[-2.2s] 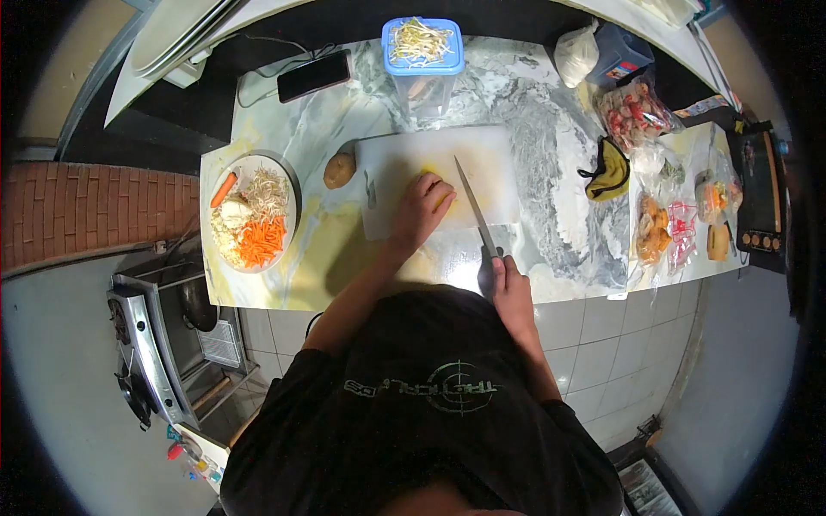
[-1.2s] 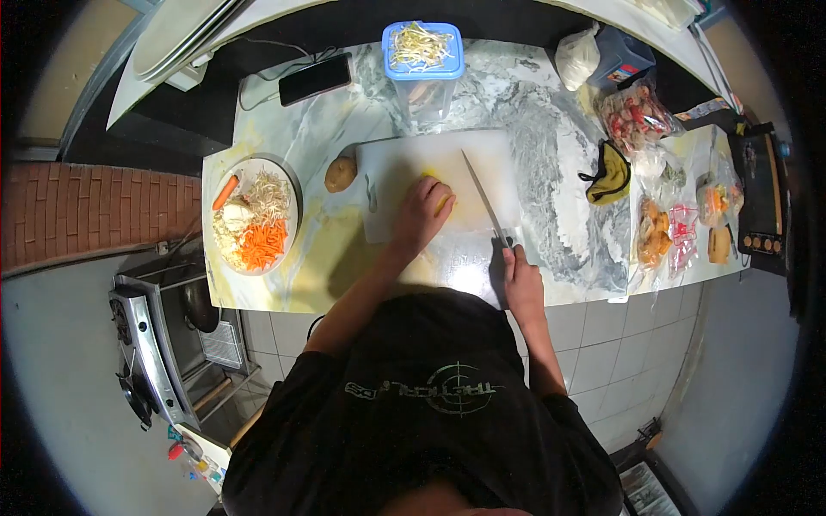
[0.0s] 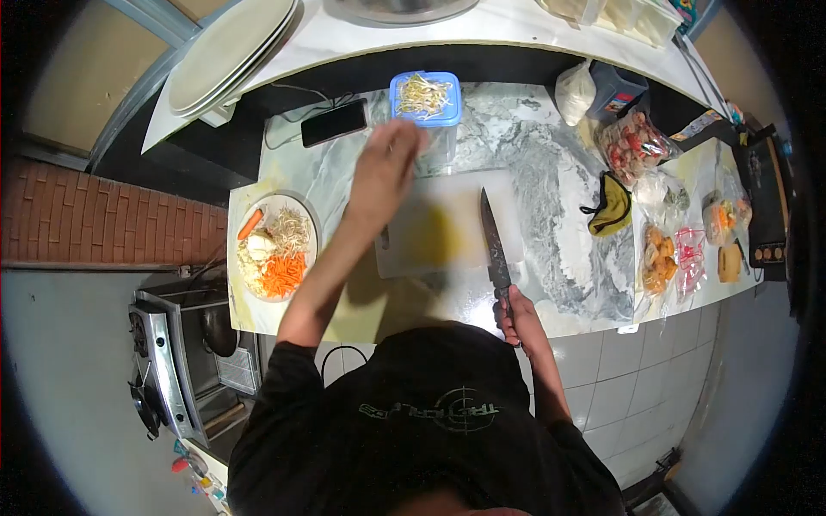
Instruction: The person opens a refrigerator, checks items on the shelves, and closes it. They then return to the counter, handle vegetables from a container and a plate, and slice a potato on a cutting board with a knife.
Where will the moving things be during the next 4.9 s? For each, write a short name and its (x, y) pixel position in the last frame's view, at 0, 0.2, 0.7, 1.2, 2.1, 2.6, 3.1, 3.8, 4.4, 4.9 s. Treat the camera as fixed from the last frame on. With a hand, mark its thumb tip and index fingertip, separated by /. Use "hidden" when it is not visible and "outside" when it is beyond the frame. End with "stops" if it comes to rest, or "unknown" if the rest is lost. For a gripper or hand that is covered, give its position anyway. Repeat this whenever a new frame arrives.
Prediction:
kitchen knife: (497, 259) (497, 261) (508, 263) (502, 263) (503, 261) (491, 259) (449, 255) (455, 242) (467, 244) (486, 261)
bean sprout: hidden hidden hidden hidden hidden hidden hidden (277, 215) (340, 205) (429, 225)
left hand: (411, 141)/(419, 134) (403, 85)/(405, 76) (406, 159)/(405, 138) (479, 216)/(490, 211) (467, 207)/(464, 201) (375, 247)/(369, 244) (272, 238)/(271, 230) (277, 215)/(275, 211) (341, 208)/(341, 197) (436, 224)/(433, 218)
right hand: (515, 282)/(505, 305) (513, 285)/(504, 308) (521, 288)/(507, 310) (517, 286)/(499, 309) (519, 285)/(509, 306) (503, 286)/(507, 287) (468, 277)/(480, 287) (477, 262)/(482, 273) (487, 267)/(490, 280) (504, 285)/(503, 296)

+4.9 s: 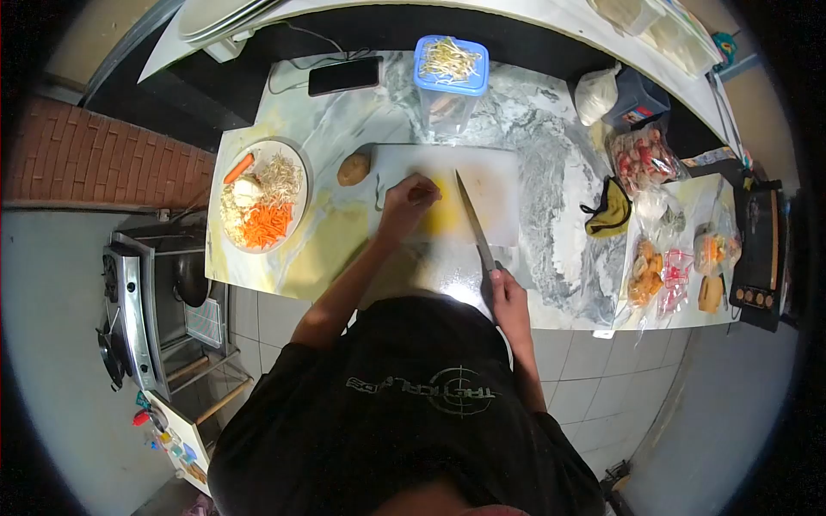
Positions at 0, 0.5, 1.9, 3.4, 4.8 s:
kitchen knife: (481, 240) (474, 240) (471, 243) (479, 238) (446, 222)
left hand: (437, 194)/(435, 187) (435, 196)/(435, 192) (439, 198)/(438, 192) (460, 49)/(466, 40) (271, 178)/(265, 172)
right hand: (497, 268)/(493, 278) (487, 269)/(491, 264) (483, 270)/(488, 265) (495, 269)/(495, 282) (463, 249)/(463, 265)

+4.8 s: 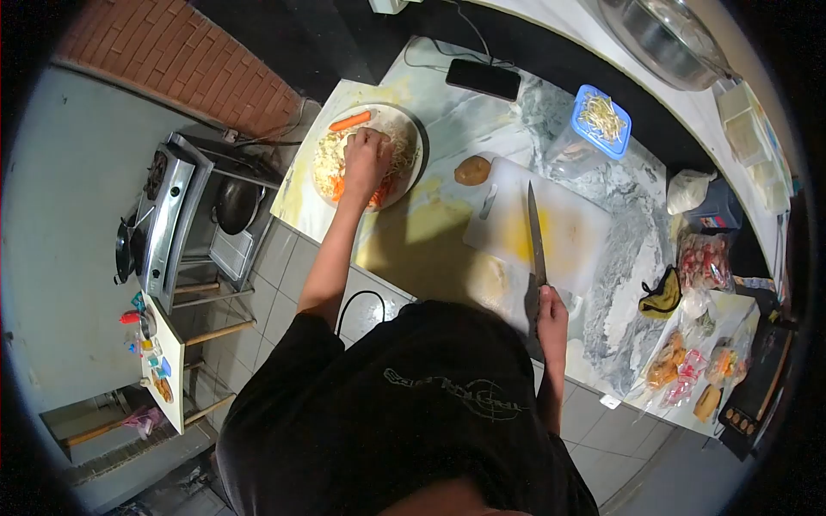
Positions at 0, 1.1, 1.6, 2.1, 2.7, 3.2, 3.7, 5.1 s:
kitchen knife: (538, 254) (543, 255) (551, 262) (565, 275) (562, 280) (559, 278) (558, 279) (563, 274)
bean sprout: hidden (408, 136) (515, 204) (542, 221) (550, 231) (549, 235) (548, 234) hidden
left hand: (389, 145)/(386, 137) (400, 136)/(410, 127) (511, 204)/(526, 198) (540, 220)/(545, 219) (550, 233)/(551, 225) (546, 233)/(550, 230) (546, 233)/(547, 229) (599, 130)/(603, 124)
right hand: (546, 284)/(537, 297) (549, 284)/(542, 288) (557, 292)/(547, 295) (566, 303)/(555, 313) (567, 307)/(558, 316) (564, 307)/(557, 312) stops

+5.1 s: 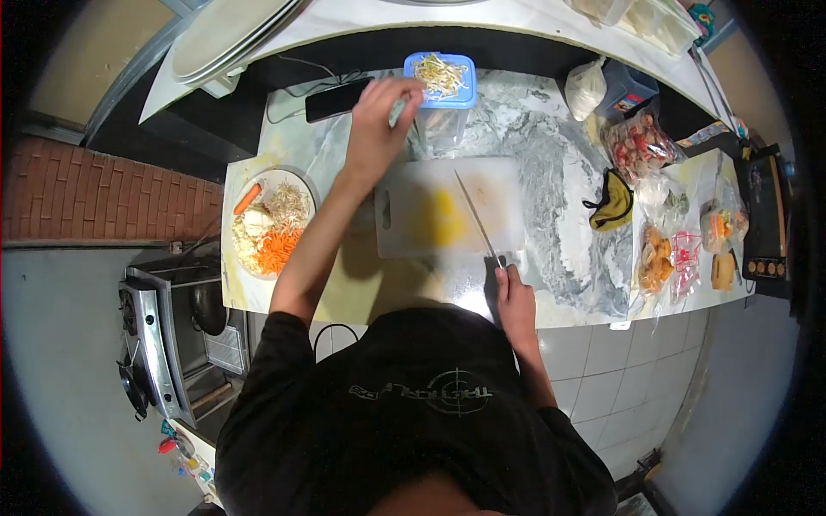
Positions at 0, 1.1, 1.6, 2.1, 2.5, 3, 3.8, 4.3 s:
kitchen knife: (487, 239) (492, 246) (485, 243) (461, 234) (462, 235) (466, 237) (476, 242) (496, 302)
left hand: (419, 95)/(419, 87) (458, 222)/(458, 197) (336, 206)/(328, 200) (283, 221)/(278, 214) (287, 231)/(284, 224) (266, 221)/(262, 217) (270, 212)/(273, 192) (285, 209)/(284, 205)
right hand: (500, 269)/(505, 271) (505, 272)/(517, 272) (498, 271)/(509, 274) (477, 263)/(488, 266) (477, 265)/(489, 269) (481, 267)/(491, 273) (490, 273)/(500, 277) (489, 402)/(504, 366)

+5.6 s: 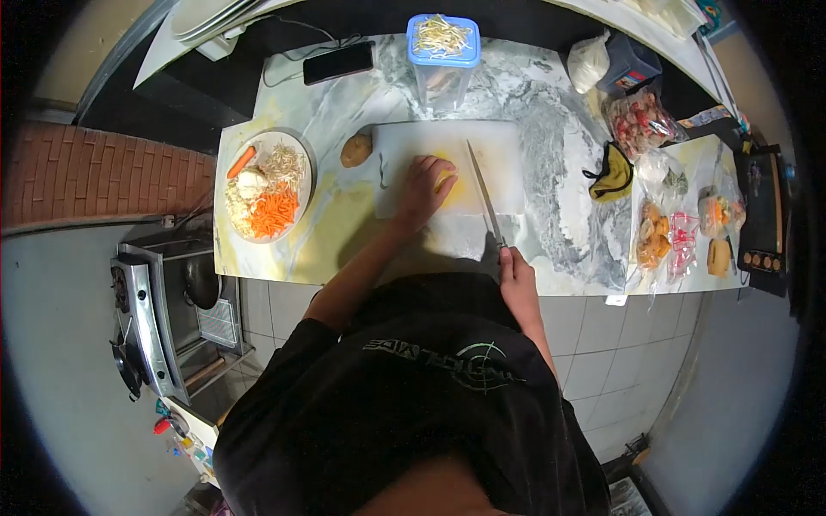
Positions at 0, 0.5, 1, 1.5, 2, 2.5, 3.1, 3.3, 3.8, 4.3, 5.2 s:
kitchen knife: (490, 215) (483, 216) (483, 215) (480, 214) (490, 210) (484, 203) (501, 209) (478, 208) (463, 198) (470, 204) (494, 219)
bean sprout: hidden hidden hidden hidden hidden hidden hidden hidden hidden (251, 178) (451, 164)
left hand: (453, 175)/(451, 167) (450, 174)/(450, 170) (450, 172)/(449, 170) (432, 168)/(429, 165) (301, 166)/(294, 158) (387, 33)/(387, 22) (332, 74)/(332, 60) (261, 150)/(260, 143) (272, 183)/(269, 179) (243, 174)/(248, 174) (454, 167)/(450, 160)
right hand: (503, 247)/(501, 257) (501, 246)/(502, 247) (502, 247)/(507, 245) (499, 242)/(505, 246) (506, 239)/(507, 250) (501, 233)/(501, 245) (513, 241)/(509, 255) (497, 237)/(494, 251) (483, 226)/(484, 241) (488, 232)/(490, 247) (510, 249)/(506, 264)

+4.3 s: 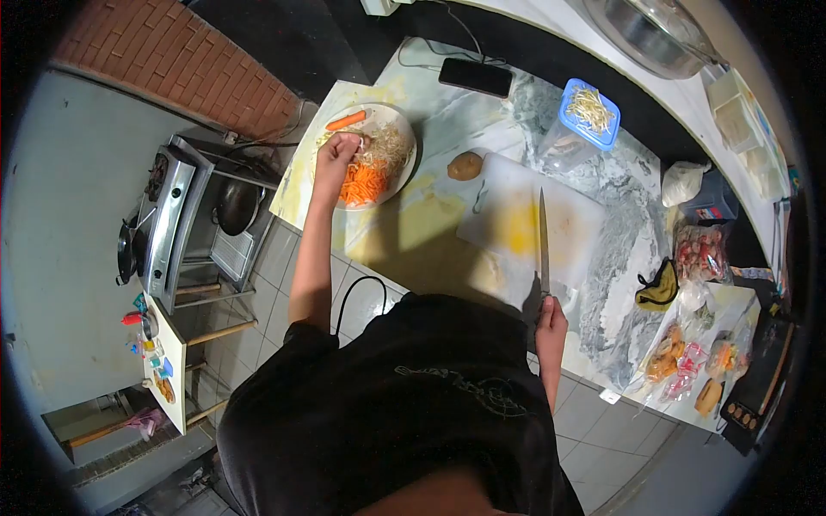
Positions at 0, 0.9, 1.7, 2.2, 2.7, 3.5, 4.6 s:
kitchen knife: (545, 263) (556, 285) (549, 282) (547, 280) (547, 276) (555, 279) (557, 277)
bean sprout: (361, 143) (542, 220) (538, 222) hidden hidden hidden hidden
left hand: (356, 135)/(360, 137) (544, 224)/(543, 217) (537, 224)/(536, 219) (538, 223)/(538, 219) (538, 223)/(538, 219) (531, 204)/(532, 202) (529, 119)/(537, 110)
right hand: (550, 294)/(543, 307) (559, 316)/(548, 327) (554, 313)/(551, 311) (553, 310)/(552, 304) (553, 309)/(554, 300) (559, 309)/(555, 321) (563, 310)/(555, 317)

